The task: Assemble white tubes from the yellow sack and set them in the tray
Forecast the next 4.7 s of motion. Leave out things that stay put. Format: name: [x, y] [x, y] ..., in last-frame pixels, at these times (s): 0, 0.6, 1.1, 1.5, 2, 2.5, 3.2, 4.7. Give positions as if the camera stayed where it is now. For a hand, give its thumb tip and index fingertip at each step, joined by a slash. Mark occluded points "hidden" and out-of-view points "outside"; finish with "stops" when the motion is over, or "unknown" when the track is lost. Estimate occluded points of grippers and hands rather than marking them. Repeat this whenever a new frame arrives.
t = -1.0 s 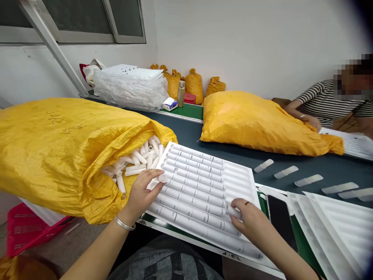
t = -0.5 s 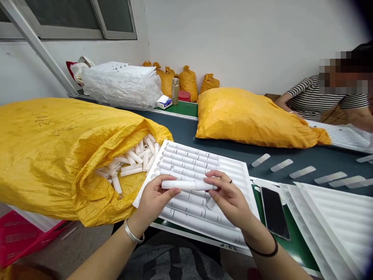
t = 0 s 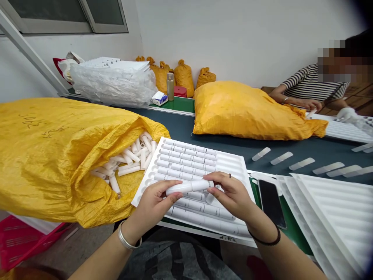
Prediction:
plain white tube: [178, 189] [180, 191] [186, 191] [249, 150] [285, 163] stops
printed white tube sleeve: [201, 185] [203, 188] [204, 191] [255, 145] [296, 158] stops
plain white tube: hidden hidden hidden [135, 168] [152, 165] [182, 181] [182, 178] [265, 160]
printed white tube sleeve: hidden hidden hidden hidden [212, 192] [203, 181] [201, 177] [271, 152]
left hand: [180, 194]/[182, 183] [177, 199]/[185, 185] [181, 199]/[188, 182] [133, 169]/[133, 166] [152, 170]/[152, 163] [177, 189]/[187, 175] [173, 187]/[182, 172] [144, 168]/[154, 153]
right hand: [209, 189]/[204, 179] [209, 188]/[204, 181] [200, 193]/[197, 185] [245, 147]/[248, 149] [220, 193]/[207, 192] [203, 189]/[201, 180] [204, 179]/[201, 174] [248, 157]/[252, 153]

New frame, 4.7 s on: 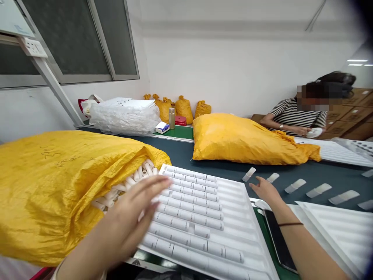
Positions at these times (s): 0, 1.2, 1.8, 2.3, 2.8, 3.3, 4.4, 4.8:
plain white tube: hidden outside [159, 275] [177, 235] [183, 236] [188, 242] [259, 179] [260, 187]
printed white tube sleeve: hidden hidden hidden [192, 240] [197, 238] [200, 245] [264, 175] [265, 184]
left hand: [148, 198]/[157, 183] [174, 229]/[178, 215] [174, 236]/[180, 222] [187, 228]/[190, 213] [185, 231]/[192, 218] [185, 233]/[193, 222] [137, 192]/[142, 185] unknown
right hand: [249, 184]/[253, 179] [214, 236]/[209, 223] [203, 234]/[197, 221] [209, 226]/[202, 215] [209, 223]/[203, 213] [208, 218]/[201, 221] [249, 176]/[253, 176] [247, 191]/[248, 192]

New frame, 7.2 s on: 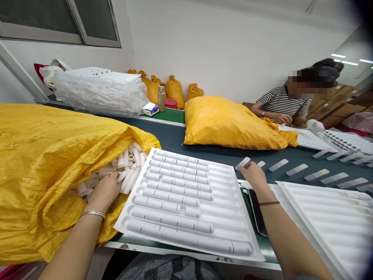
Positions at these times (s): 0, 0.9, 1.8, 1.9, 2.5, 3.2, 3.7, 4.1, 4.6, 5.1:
plain white tube: [240, 166] [273, 174] stops
printed white tube sleeve: [246, 160] [263, 168] stops
plain white tube: [121, 177] [160, 210] [188, 186] [234, 160] [248, 171] stops
printed white tube sleeve: hidden [174, 219] [202, 190] [241, 163] [256, 166] stops
plain white tube: hidden hidden hidden hidden [141, 172] [169, 191] [172, 200] [177, 200] [191, 175] [243, 167]
printed white tube sleeve: hidden hidden hidden [205, 187] [205, 187] [197, 194] [193, 196] [193, 199] [204, 176] [250, 161]
left hand: [119, 180]/[121, 176] [164, 209]/[174, 194] [151, 197]/[149, 174] [132, 179]/[130, 167] [137, 175]/[139, 168] [168, 195]/[162, 183] [174, 207]/[180, 191] [174, 208]/[185, 189] [159, 202]/[161, 178] [122, 190]/[124, 186]
right hand: [239, 169]/[241, 169] [195, 210]/[185, 202] [209, 176]/[207, 175] [226, 162]/[225, 163] [217, 181]/[215, 180] [200, 195]/[194, 189] [197, 200]/[191, 189] [193, 201]/[187, 193] [206, 176]/[206, 171] [240, 169]/[243, 170]

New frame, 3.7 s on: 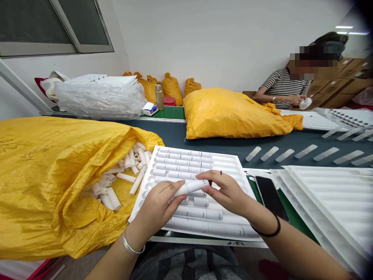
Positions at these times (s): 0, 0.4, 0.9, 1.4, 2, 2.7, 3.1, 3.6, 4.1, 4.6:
plain white tube: [179, 190] [184, 189] [196, 167] [247, 154] [247, 154] hidden hidden hidden hidden hidden
printed white tube sleeve: [198, 184] [198, 186] [209, 166] [253, 147] [253, 147] hidden hidden hidden hidden hidden
plain white tube: hidden hidden hidden [137, 182] [170, 180] [171, 207] [171, 202] [177, 200] [242, 154] [244, 155]
printed white tube sleeve: hidden hidden hidden hidden [215, 202] [191, 208] [187, 201] [190, 193] [247, 149] [249, 149]
plain white tube: hidden hidden hidden hidden hidden hidden hidden hidden [126, 182] [152, 170]
left hand: [182, 197]/[186, 182] [182, 198]/[190, 178] [167, 195]/[167, 172] [131, 188]/[133, 185] [168, 188]/[166, 177] [181, 201]/[179, 195] [179, 205]/[181, 193] [186, 210]/[186, 187] [120, 188]/[128, 180] [154, 180]/[152, 172]
right hand: [203, 188]/[196, 179] [199, 190]/[193, 183] [211, 166]/[211, 162] [244, 157]/[248, 159] [225, 212]/[220, 208] [207, 198]/[196, 188] [203, 194]/[197, 184] [194, 207]/[188, 198] [239, 152]/[242, 153] [214, 169]/[211, 167]

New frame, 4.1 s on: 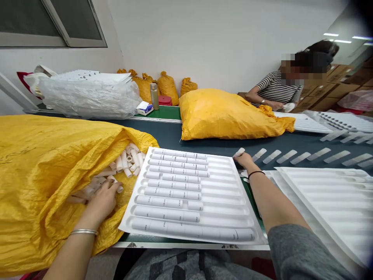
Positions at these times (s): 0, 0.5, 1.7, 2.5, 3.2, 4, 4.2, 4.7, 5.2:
plain white tube: [117, 187] [140, 179] hidden [237, 149] [236, 160] [236, 160] [236, 160] [236, 160] hidden
printed white tube sleeve: [203, 173] [204, 173] [181, 199] [243, 144] [242, 154] [242, 154] [242, 154] [242, 154] hidden
plain white tube: hidden hidden hidden hidden [121, 180] [139, 227] hidden [152, 218] [234, 154]
printed white tube sleeve: hidden hidden hidden hidden [187, 209] hidden hidden [168, 214] [239, 148]
left hand: [111, 192]/[119, 183] [146, 185]/[144, 176] [165, 209]/[171, 195] [99, 206]/[102, 197] [122, 182]/[127, 174] [169, 205]/[170, 194] [171, 209]/[175, 197] [175, 215]/[173, 184] [104, 193]/[109, 193]
right hand: [233, 154]/[236, 154] [209, 171]/[206, 168] [190, 198]/[182, 189] [231, 151]/[233, 150] [198, 215]/[192, 210] [200, 201]/[188, 192] [198, 201]/[189, 192] [188, 201]/[183, 190] [234, 156]/[237, 158]

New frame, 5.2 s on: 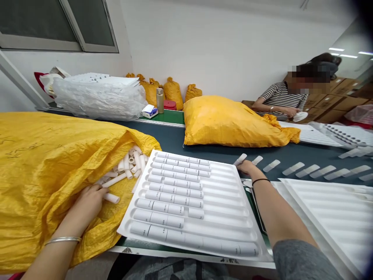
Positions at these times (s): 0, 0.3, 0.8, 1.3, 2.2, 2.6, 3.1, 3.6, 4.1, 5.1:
plain white tube: [111, 198] [125, 179] [144, 198] hidden [134, 215] [151, 213] [239, 161] [239, 166] stops
printed white tube sleeve: hidden [204, 169] hidden hidden hidden [166, 211] [245, 156] [245, 161] stops
plain white tube: hidden hidden hidden hidden hidden hidden [121, 190] [148, 180] [147, 184] [164, 204]
printed white tube sleeve: hidden hidden hidden hidden hidden hidden [204, 168] [205, 168] [198, 174] [185, 198]
left hand: [103, 193]/[109, 193] [126, 183]/[125, 179] [156, 191]/[148, 175] [170, 206]/[174, 194] [170, 205]/[174, 193] [178, 212]/[175, 180] [116, 187]/[121, 185] [145, 183]/[146, 175] [146, 184]/[142, 173] [175, 213]/[172, 180]
right hand: [236, 164]/[240, 166] [214, 169]/[212, 168] [190, 190]/[183, 187] [195, 197]/[187, 188] [195, 197]/[189, 186] [190, 202]/[184, 193] [234, 159]/[237, 161] [210, 167]/[208, 166] [199, 178]/[196, 172] [185, 201]/[178, 192]

